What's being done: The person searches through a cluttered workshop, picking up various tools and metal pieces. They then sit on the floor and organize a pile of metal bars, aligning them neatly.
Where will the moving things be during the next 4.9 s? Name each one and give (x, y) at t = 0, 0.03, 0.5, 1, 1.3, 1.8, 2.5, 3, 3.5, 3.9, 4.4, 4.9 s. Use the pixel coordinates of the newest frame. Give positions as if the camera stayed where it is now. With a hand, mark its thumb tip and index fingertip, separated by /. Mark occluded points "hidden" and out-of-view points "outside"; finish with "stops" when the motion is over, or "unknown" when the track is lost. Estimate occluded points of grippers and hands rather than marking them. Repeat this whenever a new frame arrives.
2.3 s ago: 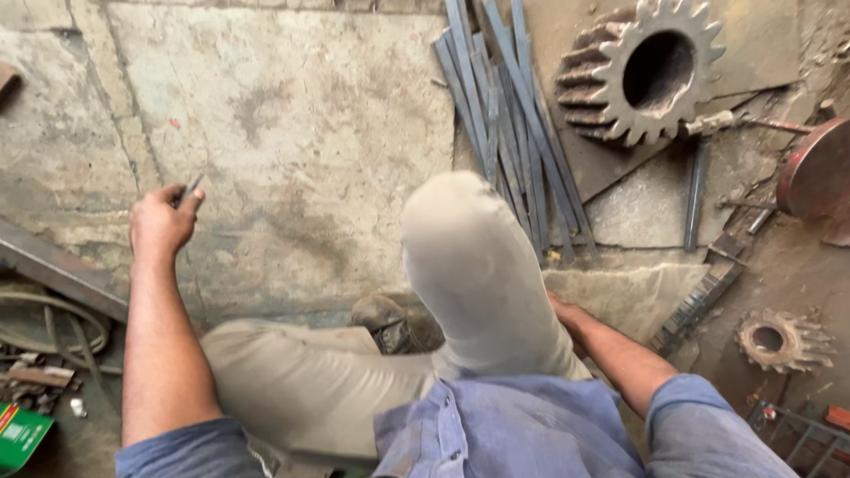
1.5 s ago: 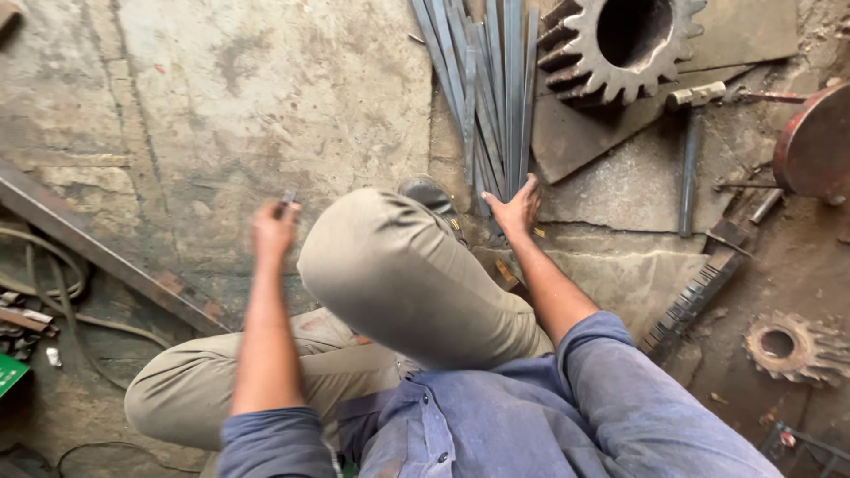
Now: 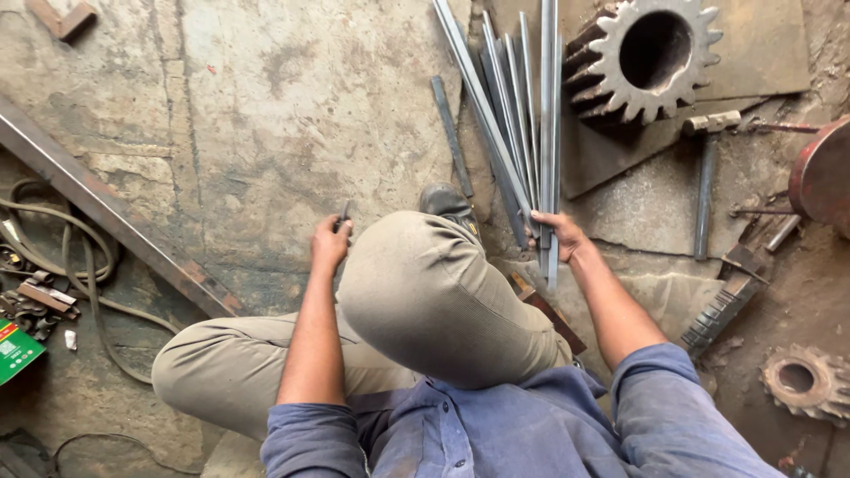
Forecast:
bundle of long flat steel bars: (518, 133) (520, 133) (511, 101) (457, 72) (301, 53) (312, 70) (306, 73) (217, 98) (208, 100) (217, 95) (246, 81) (264, 76)
long flat steel bar: hidden hidden hidden hidden hidden hidden hidden (490, 134) (479, 114) (478, 49) (331, 26) hidden
left hand: (350, 224)/(346, 221) (353, 224)/(347, 221) (357, 224)/(347, 215) (387, 117)/(409, 108) (251, 61)/(250, 29) (270, 88)/(251, 75) (266, 70)/(244, 72) (152, 38)/(89, 28) (129, 32)/(58, 16) (125, 25)/(74, 22) (159, 19)/(148, 13) (176, 84)/(105, 21)
right hand: (530, 209)/(519, 210) (530, 207)/(513, 211) (496, 206)/(501, 200) (509, 234)/(503, 200) (404, 178)/(398, 135) (274, 119)/(267, 85) (265, 125)/(252, 82) (538, 182)/(548, 168) (505, 204)/(516, 193) (481, 155)/(484, 160) (297, 15)/(290, 4) (281, 106)/(270, 61)

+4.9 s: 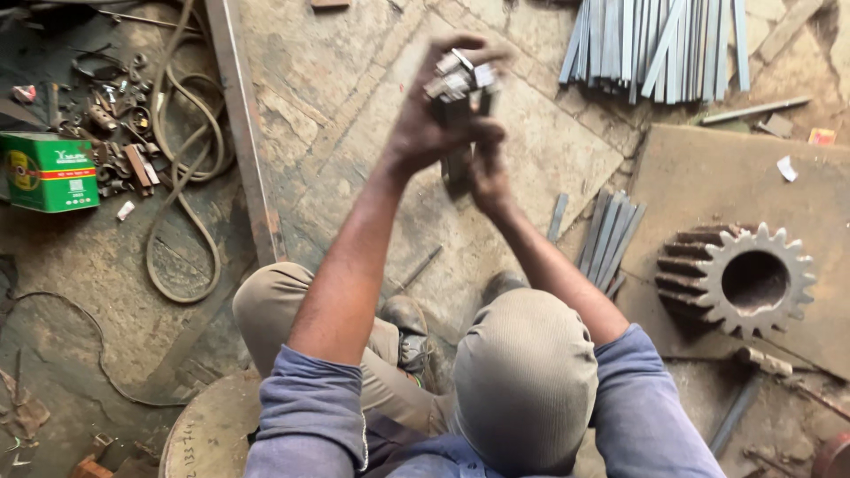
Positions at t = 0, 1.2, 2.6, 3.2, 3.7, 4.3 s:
bundle of long flat steel bars: (458, 122) (472, 133) (472, 144) (471, 140) (462, 136) (430, 145)
left hand: (501, 124)/(482, 62) (482, 121)/(479, 55) (467, 117)/(456, 99) (476, 114)/(475, 94) (489, 142)/(467, 87) (437, 119)/(410, 99)
right hand: (468, 153)/(489, 121) (475, 139)/(475, 113) (488, 132)/(487, 114) (490, 136)/(485, 109) (455, 169)/(470, 110) (546, 270)/(607, 257)

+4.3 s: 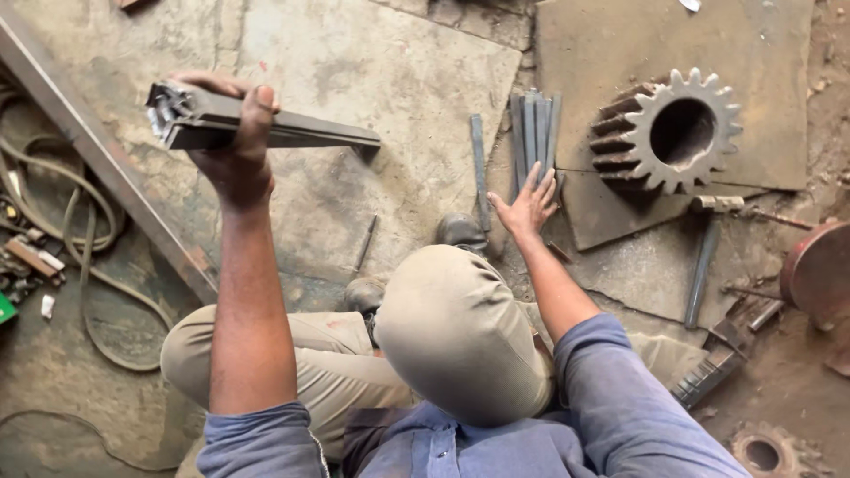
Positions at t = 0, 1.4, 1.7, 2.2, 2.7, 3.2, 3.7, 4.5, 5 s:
bundle of long flat steel bars: (272, 127) (237, 189) (192, 199) (215, 195) (340, 148) (334, 140) (331, 133) stops
left hand: (265, 95)/(220, 84) (234, 159)/(211, 164) (143, 191)/(118, 200) (109, 201)/(112, 215) (260, 195)/(281, 196) (344, 183)/(304, 167) (330, 175)/(295, 155) (284, 166)/(281, 158) (300, 171)/(283, 162)
right hand: (486, 196)/(538, 161) (417, 262)/(392, 252) (354, 203)/(334, 163) (309, 171)/(296, 151) (372, 131)/(344, 108) (368, 135)/(353, 105) (360, 127)/(347, 93) (366, 96)/(358, 91) (361, 108)/(348, 94)

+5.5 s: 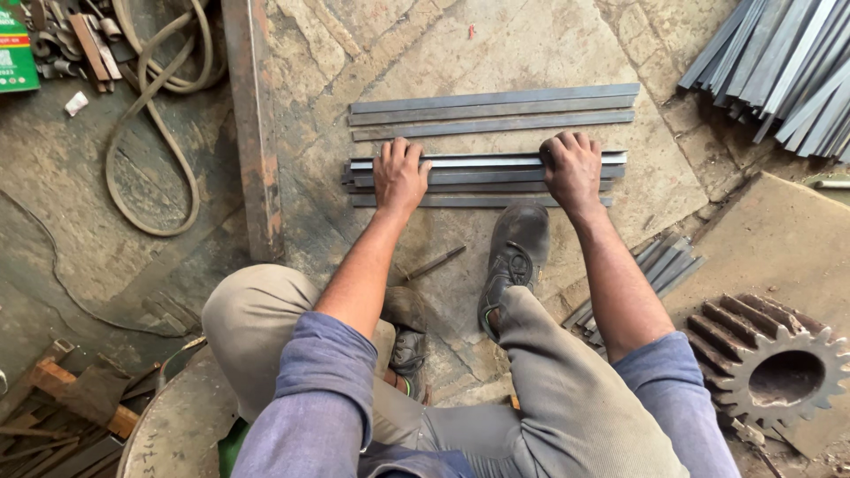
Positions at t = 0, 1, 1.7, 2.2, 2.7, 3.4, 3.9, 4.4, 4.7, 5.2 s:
left hand: (430, 166)/(419, 152) (421, 134)/(418, 119) (411, 123)/(416, 110) (428, 148)/(422, 110) (435, 171)/(428, 136) (433, 176)/(429, 160) (428, 166)/(423, 155) (430, 166)/(425, 159) (437, 148)/(434, 145) (438, 181)/(426, 170)
right hand: (543, 154)/(545, 149) (552, 134)/(543, 114) (544, 123)/(540, 106) (547, 139)/(540, 106) (548, 164)/(539, 129) (552, 173)/(546, 150) (551, 159)/(554, 149) (545, 168)/(551, 161) (547, 169)/(554, 149) (547, 173)/(546, 165)

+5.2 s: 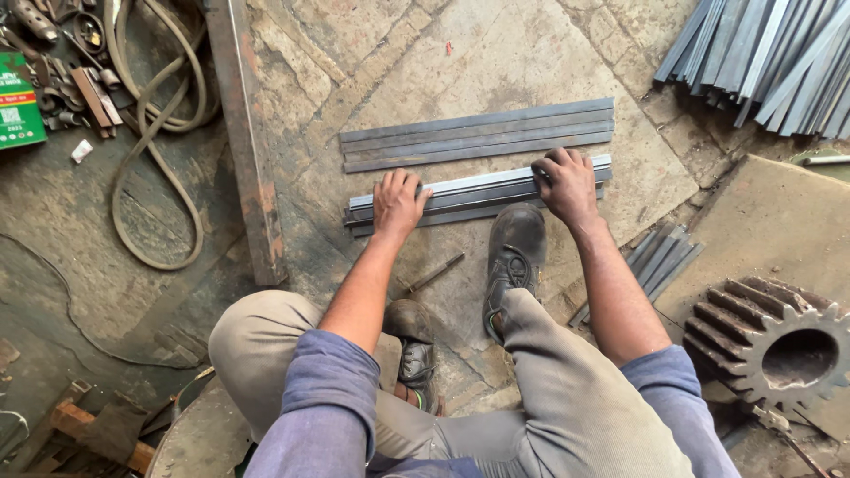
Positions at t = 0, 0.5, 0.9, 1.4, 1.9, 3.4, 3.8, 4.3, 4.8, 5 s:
small bunch of flat steel bars: hidden hidden hidden hidden hidden (482, 209) (482, 204) (483, 207) (527, 239) (569, 250)
left hand: (431, 192)/(418, 183) (424, 186)/(415, 177) (416, 176)/(406, 178) (438, 200)/(417, 189) (437, 184)/(421, 157) (443, 229)/(434, 206) (440, 225)/(434, 208) (426, 218)/(431, 206) (498, 218)/(511, 220) (555, 252)/(591, 243)
right hand: (536, 176)/(534, 168) (537, 168)/(538, 161) (535, 177)/(534, 163) (533, 179)/(538, 173) (545, 184)/(541, 168) (558, 210)/(545, 188) (555, 199)/(545, 187) (553, 201)/(543, 185) (556, 265)/(556, 237) (557, 292)/(567, 279)

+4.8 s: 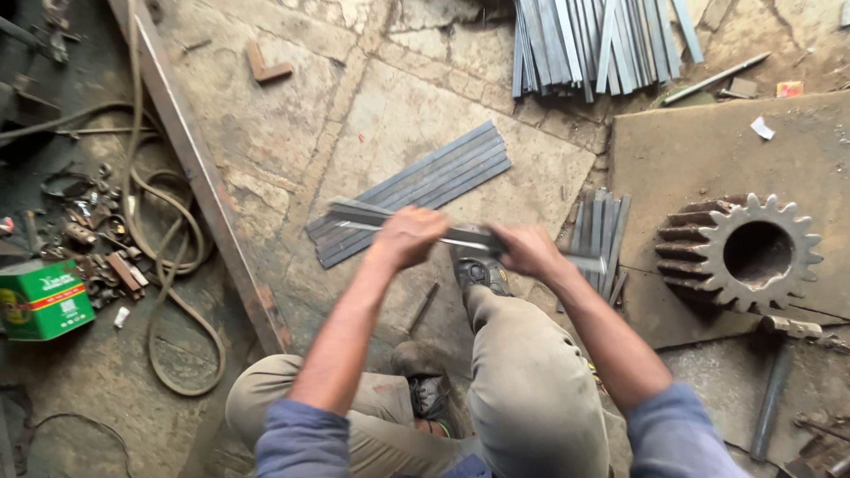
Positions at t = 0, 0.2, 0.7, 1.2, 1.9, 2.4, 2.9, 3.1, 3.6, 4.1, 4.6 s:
thin pointed metal scriber: (424, 308) (424, 308) (424, 308) (424, 308) (423, 304) (427, 299) (423, 294) (415, 282) (410, 281) hidden hidden
small bunch of flat steel bars: (458, 238) (495, 233) (597, 230) (595, 234) (580, 238) (580, 238) (580, 238) (580, 238) (580, 238) (587, 249) (583, 273)
left hand: (431, 231)/(441, 229) (478, 236)/(498, 217) (425, 290)/(423, 257) (416, 304)/(409, 276) (424, 312)/(409, 296) (422, 305)/(417, 297) (426, 304)/(417, 293) (420, 292)/(409, 286) (416, 297)/(413, 294) (425, 309)/(422, 308) (429, 302)/(426, 306)
right hand: (501, 253)/(491, 231) (519, 278)/(524, 265) (570, 274)/(577, 274) (567, 276)/(581, 283) (518, 330)/(510, 321) (511, 346)/(502, 335) (506, 346)/(497, 328) (510, 344)/(501, 321) (555, 389)/(562, 376) (556, 325)/(594, 306) (563, 376)/(569, 362)

